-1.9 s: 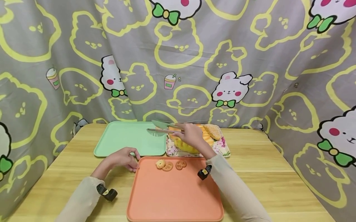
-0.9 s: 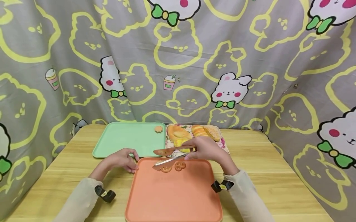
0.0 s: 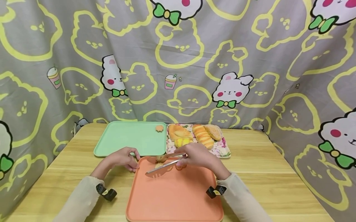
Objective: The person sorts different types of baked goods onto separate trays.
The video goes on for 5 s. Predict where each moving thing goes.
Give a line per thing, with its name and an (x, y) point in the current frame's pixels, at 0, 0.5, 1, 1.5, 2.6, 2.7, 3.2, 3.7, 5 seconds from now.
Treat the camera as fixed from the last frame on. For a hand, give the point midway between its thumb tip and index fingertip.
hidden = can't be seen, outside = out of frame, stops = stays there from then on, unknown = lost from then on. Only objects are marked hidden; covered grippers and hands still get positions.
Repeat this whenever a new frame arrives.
metal tongs: (167, 162) (167, 160) (163, 162) (167, 148) (160, 124) (160, 124) (157, 127) (157, 127) (179, 154)
pale round cookie: (159, 165) (158, 163) (155, 165) (157, 149) (153, 123) (153, 123) (149, 131) stops
right hand: (175, 161) (175, 159) (170, 162) (175, 149) (164, 125) (163, 126) (161, 129) (163, 128) (188, 154)

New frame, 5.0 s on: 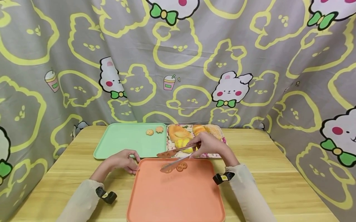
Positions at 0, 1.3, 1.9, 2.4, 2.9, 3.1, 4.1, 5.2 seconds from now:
metal tongs: (179, 155) (177, 156) (174, 149) (169, 138) (156, 126) (153, 126) (149, 127) (153, 130)
brown smiley-face cookie: (167, 168) (166, 164) (161, 153) (155, 136) (147, 121) (145, 122) (138, 127) (138, 128)
right hand: (188, 155) (185, 156) (184, 150) (178, 140) (163, 128) (159, 128) (154, 130) (161, 133)

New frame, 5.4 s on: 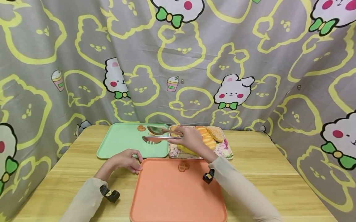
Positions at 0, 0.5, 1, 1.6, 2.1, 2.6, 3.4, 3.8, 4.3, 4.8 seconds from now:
metal tongs: (163, 135) (186, 150) (195, 158) (194, 159) (194, 158) (191, 153) (175, 132) (164, 131) (158, 133) (156, 135)
dark brown pretzel-like cookie: (184, 166) (184, 166) (184, 166) (183, 163) (183, 163) (179, 155) (164, 130) (156, 129) (151, 131) (149, 142)
right hand: (171, 138) (195, 152) (203, 159) (204, 161) (203, 161) (200, 156) (183, 137) (172, 135) (167, 141) (165, 142)

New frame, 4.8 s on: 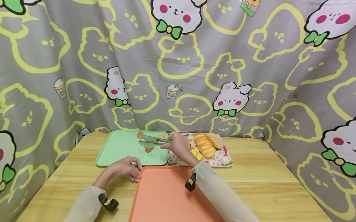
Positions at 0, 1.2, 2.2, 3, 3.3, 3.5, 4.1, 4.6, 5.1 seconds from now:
metal tongs: (156, 141) (157, 144) (180, 133) (222, 129) (231, 130) (234, 132) (238, 138) (235, 144) (236, 147)
right hand: (165, 148) (165, 149) (186, 142) (228, 139) (236, 138) (241, 140) (247, 147) (247, 149) (245, 153)

